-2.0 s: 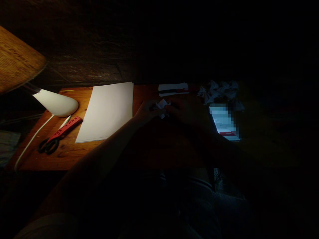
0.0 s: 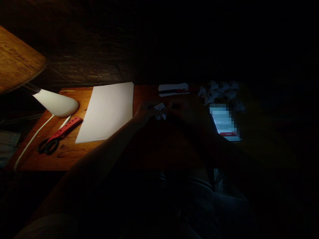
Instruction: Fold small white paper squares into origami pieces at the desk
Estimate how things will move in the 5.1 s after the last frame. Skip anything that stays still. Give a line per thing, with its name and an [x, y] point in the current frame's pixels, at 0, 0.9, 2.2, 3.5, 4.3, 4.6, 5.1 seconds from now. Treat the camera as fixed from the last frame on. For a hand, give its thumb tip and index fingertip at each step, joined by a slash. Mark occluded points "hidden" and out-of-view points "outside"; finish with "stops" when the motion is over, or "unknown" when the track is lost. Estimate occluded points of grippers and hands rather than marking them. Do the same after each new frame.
small white folded origami paper: [160, 111] [161, 111] [161, 112] [161, 111] [161, 104] [162, 102] [165, 102]
left hand: [163, 114]/[160, 113] [163, 115]/[161, 114] [164, 115]/[161, 114] [164, 114]/[161, 113] [163, 106]/[159, 106] [161, 102]/[157, 106] [166, 109]/[164, 107]
right hand: [160, 109]/[169, 113] [161, 110]/[169, 111] [162, 110]/[169, 112] [159, 109]/[167, 112] [158, 106]/[165, 108] [163, 102]/[170, 107] [170, 99]/[172, 106]

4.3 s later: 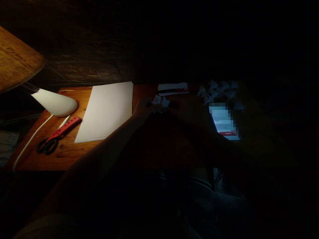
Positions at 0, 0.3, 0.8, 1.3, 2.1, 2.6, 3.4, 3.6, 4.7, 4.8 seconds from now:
small white folded origami paper: [160, 104] [162, 101] [164, 102] [162, 97] [162, 97] [161, 105] [160, 107] [160, 107] [164, 111] [164, 111]
left hand: [163, 106]/[158, 106] [161, 101]/[156, 105] [166, 109]/[164, 107] [163, 103]/[158, 107] [152, 88]/[160, 99] [160, 103]/[157, 98] [160, 103]/[158, 99] [160, 103]/[157, 99] [164, 115]/[165, 113] [164, 114]/[165, 114]
right hand: [157, 106]/[164, 108] [162, 101]/[170, 107] [170, 99]/[171, 105] [168, 98]/[170, 104] [167, 98]/[166, 101] [164, 103]/[161, 103] [163, 106]/[164, 103] [163, 107]/[166, 102] [168, 106]/[171, 106] [169, 106]/[171, 106]

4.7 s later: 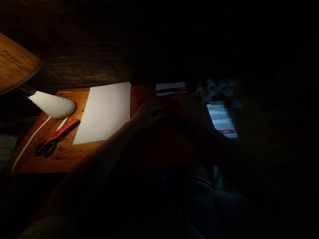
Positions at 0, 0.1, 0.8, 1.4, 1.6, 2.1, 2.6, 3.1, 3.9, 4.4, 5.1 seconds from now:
right hand: [166, 105]/[169, 105] [167, 106]/[169, 106] [170, 110]/[167, 111] [170, 111]/[168, 112] [170, 111]/[168, 112] [169, 111]/[166, 111] [169, 113]/[168, 112] [169, 110]/[167, 111] [169, 109]/[167, 109] stops

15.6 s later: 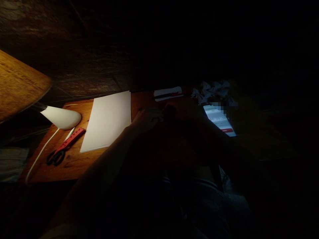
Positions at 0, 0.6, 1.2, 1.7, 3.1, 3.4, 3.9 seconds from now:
small white folded origami paper: [162, 119] hidden hidden [164, 116] [159, 114] [159, 109] [159, 113]
left hand: [155, 119]/[162, 122] [157, 119]/[164, 121] [161, 121]/[165, 118] [159, 117]/[164, 113] [160, 114]/[155, 116] [161, 114]/[158, 110] [160, 114]/[158, 114]
right hand: [167, 115]/[164, 112] [170, 115]/[164, 111] [171, 116]/[163, 112] [165, 119]/[163, 113] [156, 112]/[163, 113] [159, 109]/[165, 109] [161, 105]/[161, 104]

